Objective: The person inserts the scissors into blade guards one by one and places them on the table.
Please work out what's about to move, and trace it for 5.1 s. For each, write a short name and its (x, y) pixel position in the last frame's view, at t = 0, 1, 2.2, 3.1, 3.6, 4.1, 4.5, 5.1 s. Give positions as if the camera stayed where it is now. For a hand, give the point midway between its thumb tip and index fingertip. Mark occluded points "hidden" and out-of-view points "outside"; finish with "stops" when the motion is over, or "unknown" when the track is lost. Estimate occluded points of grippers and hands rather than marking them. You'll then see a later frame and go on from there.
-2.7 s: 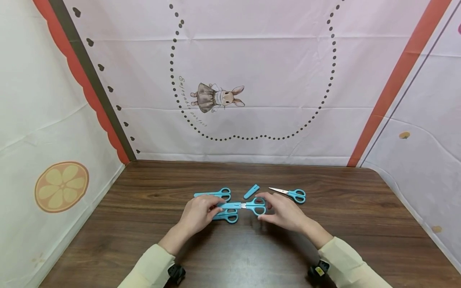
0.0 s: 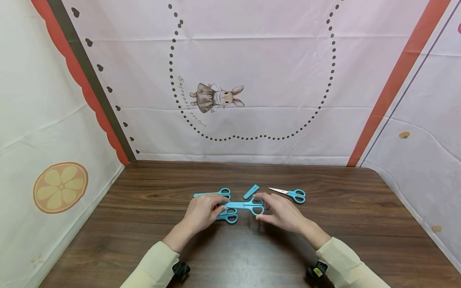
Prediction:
blue-handled scissors: (249, 206) (253, 211) (263, 209) (269, 210) (271, 209) stops
blue blade guard: (234, 206) (238, 211) (248, 210) (254, 209) (256, 208) stops
left hand: (225, 205) (230, 213) (240, 212) (246, 210) (248, 209) stops
right hand: (252, 208) (257, 213) (268, 210) (274, 212) (276, 212) stops

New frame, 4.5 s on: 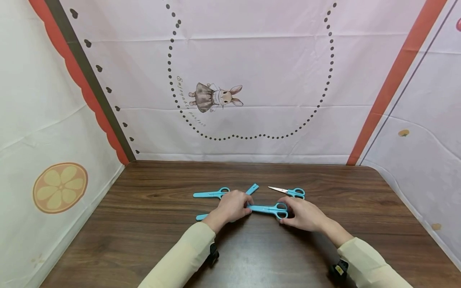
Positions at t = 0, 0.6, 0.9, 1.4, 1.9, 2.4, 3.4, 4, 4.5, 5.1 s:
left hand: (250, 209) (251, 208) (251, 209) (250, 210) (250, 210) (250, 210) (250, 204) (252, 196) (252, 193) (249, 191)

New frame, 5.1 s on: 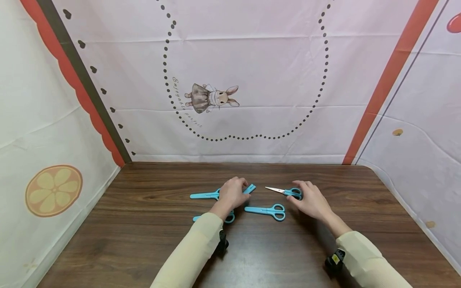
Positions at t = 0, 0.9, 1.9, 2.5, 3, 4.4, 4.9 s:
blue blade guard: (249, 190) (250, 189) (249, 189) (249, 190) (250, 191) (241, 189) (234, 190)
left hand: (246, 192) (246, 191) (244, 195) (242, 193) (242, 192) (236, 190) (229, 191)

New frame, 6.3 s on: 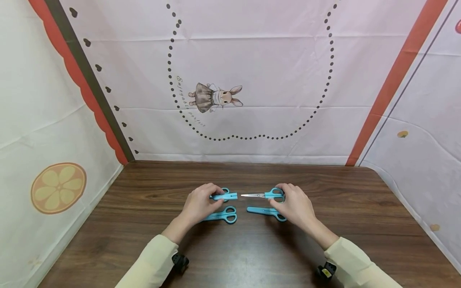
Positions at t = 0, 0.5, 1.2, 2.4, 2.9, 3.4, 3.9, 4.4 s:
blue-handled scissors: (268, 195) (266, 197) (264, 199) (262, 200) stops
blue blade guard: (226, 197) (227, 198) (228, 200) (234, 201) stops
left hand: (220, 198) (220, 201) (222, 202) (227, 202) (230, 202) stops
right hand: (271, 195) (268, 197) (267, 198) (265, 200) (263, 200) stops

